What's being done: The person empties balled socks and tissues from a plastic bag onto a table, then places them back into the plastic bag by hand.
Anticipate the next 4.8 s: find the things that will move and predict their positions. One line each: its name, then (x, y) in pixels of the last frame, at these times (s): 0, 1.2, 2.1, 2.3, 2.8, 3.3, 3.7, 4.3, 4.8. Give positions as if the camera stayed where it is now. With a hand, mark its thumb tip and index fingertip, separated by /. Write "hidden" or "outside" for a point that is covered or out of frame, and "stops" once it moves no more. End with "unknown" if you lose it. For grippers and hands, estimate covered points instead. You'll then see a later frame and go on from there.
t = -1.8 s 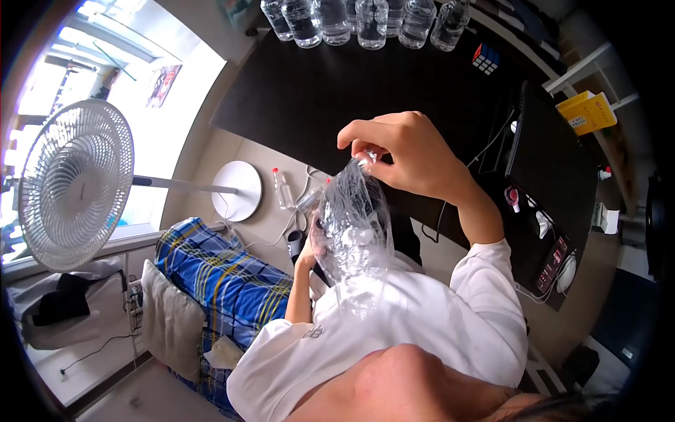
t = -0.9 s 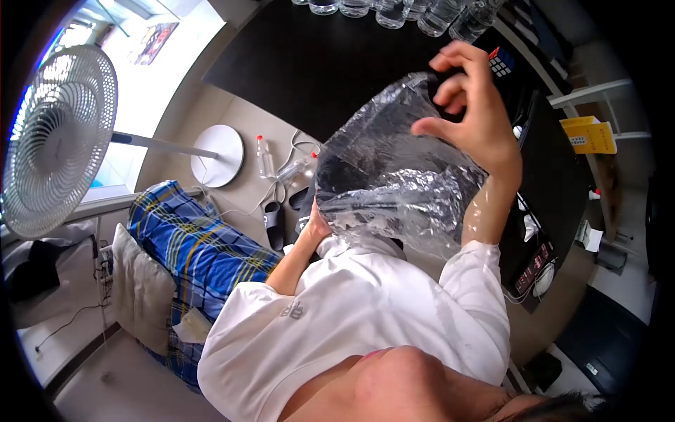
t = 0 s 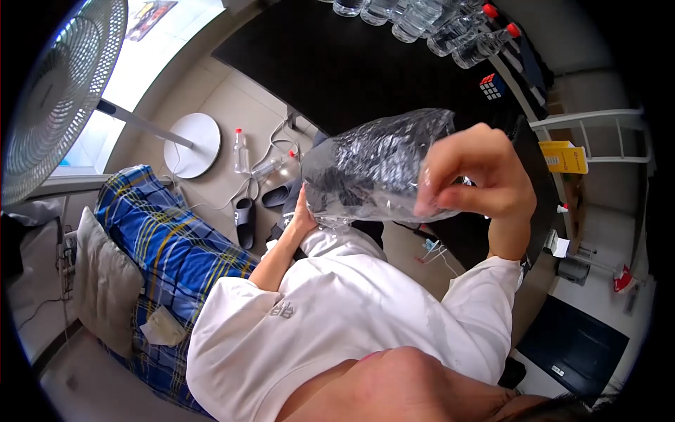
clear plastic bag: (378, 169) (394, 85) (399, 24) (412, 3) outside (268, 57) (320, 179) (360, 202) (365, 194)
crumpled white tissue: hidden hidden (416, 58) (432, 71) (437, 74) stops
crumpled white tissue: hidden hidden hidden hidden (370, 56) (330, 64) stops
balled black sock: hidden hidden outside outside outside (321, 7) (323, 23) stops
left hand: (302, 181)/(328, 180) (248, 81)/(271, 84) unknown
right hand: (446, 210)/(433, 190) (482, 131)/(460, 111) (459, 127)/(471, 115) (456, 128)/(472, 117) (448, 130)/(465, 117) (446, 130)/(463, 117) (445, 131)/(460, 117) (466, 193)/(466, 186) (433, 229)/(415, 195)

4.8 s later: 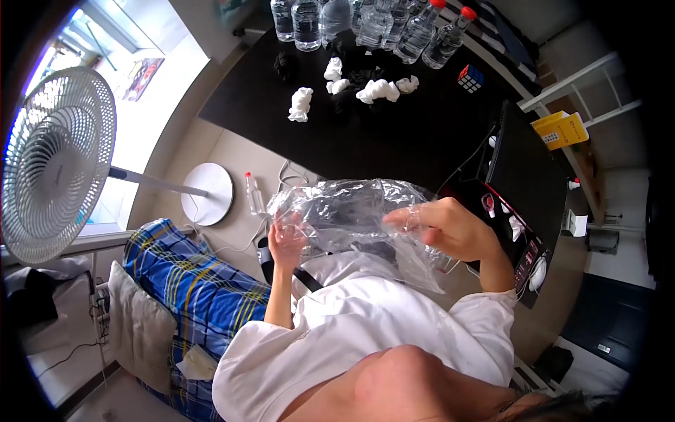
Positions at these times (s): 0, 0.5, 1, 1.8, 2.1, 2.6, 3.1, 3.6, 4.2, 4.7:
clear plastic bag: (356, 222) (373, 209) (341, 207) (334, 188) (326, 205) (329, 201) (324, 207) (333, 205) stops
balled black sock: hidden hidden hidden hidden hidden (433, 92) (336, 204) hidden hidden hidden
balled black sock: hidden hidden hidden hidden hidden hidden (386, 76) (386, 76) (405, 95) (310, 210)
left hand: (270, 226)/(279, 209) (284, 218)/(262, 192) (306, 222)/(292, 198) (285, 214)/(283, 206) (287, 213)/(271, 214) (289, 216)/(272, 207) (280, 217)/(278, 210) (266, 219)/(275, 215) (271, 223)/(255, 205) (271, 218)/(263, 205)
right hand: (409, 248)/(392, 217) (436, 213)/(433, 228) (349, 240)/(321, 234) (405, 188)/(391, 159) (398, 128)/(395, 88) (420, 107)/(425, 76) (378, 203)/(356, 176) (379, 117)/(375, 94) (392, 103)/(394, 95) (371, 99)/(371, 72)

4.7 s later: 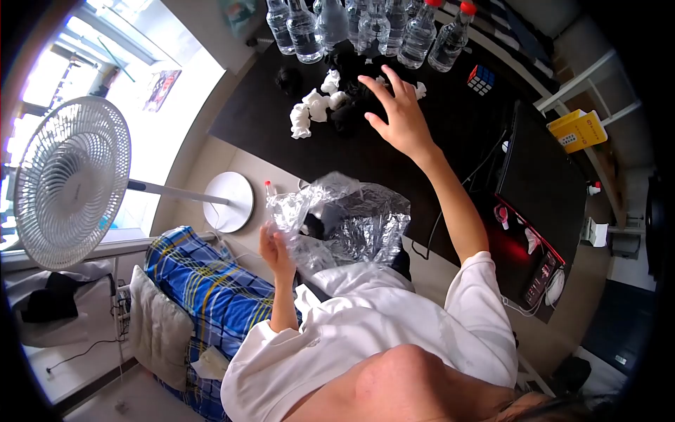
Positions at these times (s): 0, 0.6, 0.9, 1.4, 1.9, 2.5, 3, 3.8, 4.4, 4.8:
clear plastic bag: (337, 224) (335, 231) (324, 227) (340, 225) (342, 231) (345, 227) (343, 234) (330, 233) (317, 227) (326, 235)
crumpled white tissue: (420, 91) (420, 91) (420, 91) (420, 91) (420, 91) (420, 91) (428, 110) (398, 124) (369, 225) (341, 244)
balled black sock: (346, 118) (346, 118) (346, 118) (346, 118) (346, 118) (346, 118) (346, 118) (347, 118) (333, 221) hidden
balled black sock: (365, 97) (394, 196) (347, 229) (345, 224) (349, 228) (352, 233) (348, 230) (336, 227) hidden hidden
left hand: (277, 232)/(270, 219) (278, 236)/(270, 221) (276, 236)/(276, 226) (277, 231)/(279, 227) (280, 232)/(281, 224) (283, 231)/(284, 223) (281, 233)/(283, 227) (271, 235)/(273, 229) stops
right hand: (369, 112)/(365, 83) (405, 210)/(372, 177) (361, 248)/(335, 213) (462, 362)/(435, 345) (453, 355)/(433, 357) (450, 342)/(437, 338) (426, 95)/(429, 82) (375, 132)/(375, 116) (369, 235)/(340, 222) (363, 272)/(341, 234)

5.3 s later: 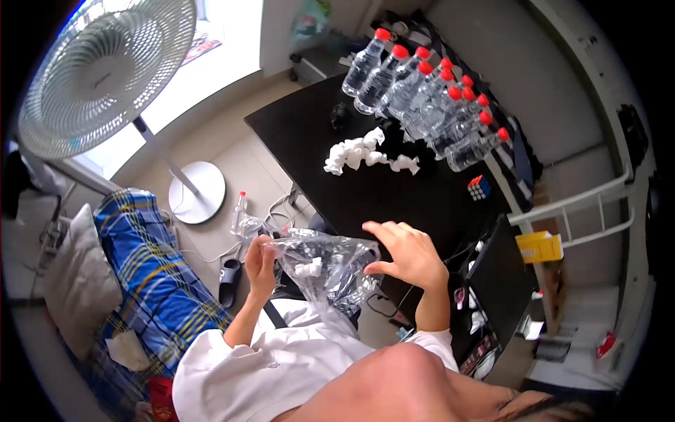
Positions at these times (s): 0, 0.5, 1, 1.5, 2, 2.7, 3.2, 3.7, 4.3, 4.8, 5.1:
clear plastic bag: (322, 269) (314, 248) (345, 252) (348, 259) (349, 264) (335, 274) (321, 269) (333, 273) (330, 264) (332, 266) (321, 257)
crumpled white tissue: (309, 268) (315, 262) (343, 262) (352, 268) (353, 267) (341, 272) (328, 269) (336, 269) (329, 268) (340, 268) hidden
crumpled white tissue: (404, 164) (404, 164) (404, 164) (404, 164) (404, 164) (404, 164) (404, 164) (404, 164) (404, 165) (436, 214) (369, 272)
left hand: (271, 245)/(274, 248) (251, 244)/(256, 240) (296, 265)/(293, 249) (310, 276)/(300, 254) (306, 254)/(296, 252) (286, 263)/(274, 245) (272, 261)/(258, 240) (287, 260)/(280, 248) (273, 249)/(276, 240) (291, 254)/(284, 227) (294, 252)/(289, 229)
right hand: (364, 266)/(372, 229) (376, 236)/(378, 226) (393, 239)/(385, 213) (402, 243)/(394, 211) (480, 417)/(477, 415) outside outside (477, 405)/(474, 396) (406, 172)/(417, 157) (447, 225)/(457, 210) (379, 279)/(386, 259)

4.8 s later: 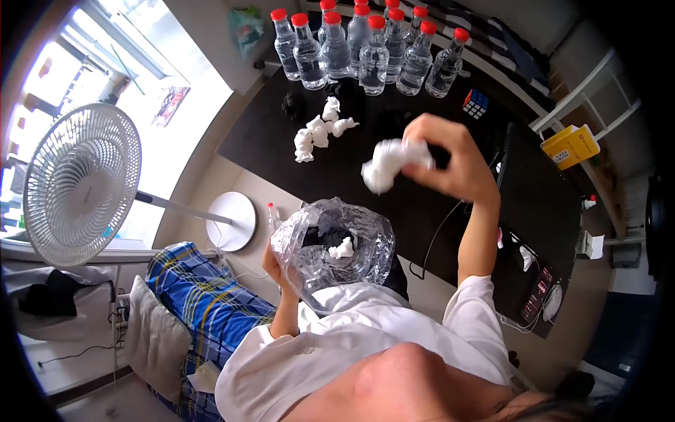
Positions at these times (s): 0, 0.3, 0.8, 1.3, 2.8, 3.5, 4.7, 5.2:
clear plastic bag: (333, 250) (319, 245) (331, 252) (334, 253) (320, 248) (318, 250) (297, 259) (308, 241)
crumpled white tissue: (393, 161) (349, 249) hidden hidden hidden hidden hidden hidden
crumpled white tissue: (304, 146) (304, 146) (304, 146) (304, 146) (368, 158) hidden hidden hidden
crumpled white tissue: (319, 131) (319, 131) (319, 131) (319, 131) (353, 131) (306, 273) hidden hidden
crumpled white tissue: (343, 127) (343, 127) (343, 127) (343, 127) (347, 158) (341, 161) (341, 161) (351, 150)
balled black sock: (392, 122) (392, 122) (392, 122) (375, 180) (323, 252) hidden hidden hidden
left hand: (285, 253)/(277, 231) (289, 250)/(280, 231) (291, 246)/(287, 231) (280, 252)/(278, 236) (265, 253)/(278, 252) (272, 258)/(283, 255) (249, 264)/(261, 252) (269, 260)/(266, 247)
right hand: (406, 169)/(410, 147) (359, 254)/(351, 232) (361, 242)/(343, 218) (383, 186)/(361, 170) (344, 150)/(343, 132) (328, 304)/(317, 288) (353, 240)/(333, 213) (355, 156)/(349, 147)

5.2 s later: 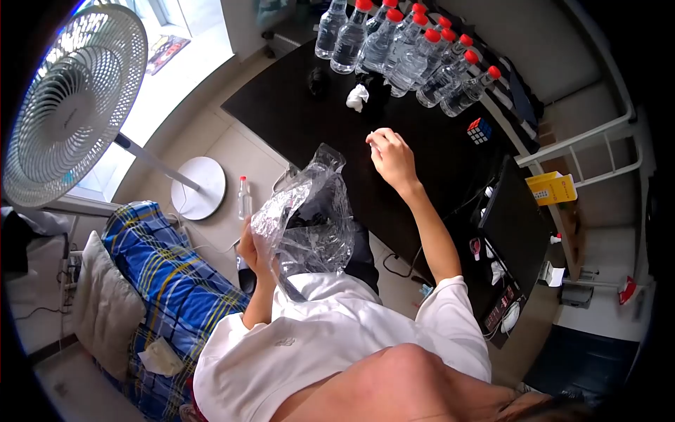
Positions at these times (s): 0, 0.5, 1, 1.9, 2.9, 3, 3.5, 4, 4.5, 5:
clear plastic bag: (306, 222) (302, 227) (307, 217) (319, 220) (305, 210) (307, 211) (319, 214) (340, 217) (341, 223) (341, 224)
crumpled white tissue: (358, 98) (358, 98) (358, 98) (355, 94) (354, 115) (378, 136) (338, 228) hidden hidden hidden
crumpled white tissue: (373, 141) hidden hidden (324, 221) (303, 210) (306, 213) hidden hidden hidden hidden
balled black sock: (317, 81) (317, 81) (317, 81) (317, 81) (332, 80) (348, 97) (327, 219) hidden hidden hidden
balled black sock: (377, 97) (376, 107) (343, 227) (310, 219) hidden hidden hidden hidden hidden hidden
left hand: (261, 235)/(257, 220) (250, 231)/(261, 230) (257, 226)/(268, 218) (257, 229)/(270, 229) (246, 225)/(261, 227) (247, 225)/(262, 224) (266, 227)/(275, 214) (269, 230)/(284, 220) (276, 232)/(288, 220) (278, 233)/(288, 221)
right hand: (372, 148)/(370, 137) (373, 119)/(373, 106) (358, 251)/(338, 227) (347, 103)/(351, 80) (328, 90)/(331, 77) (345, 108)/(349, 90) (357, 243)/(343, 214) (338, 255)/(328, 238) (368, 238)/(376, 229) (380, 235)/(388, 230)

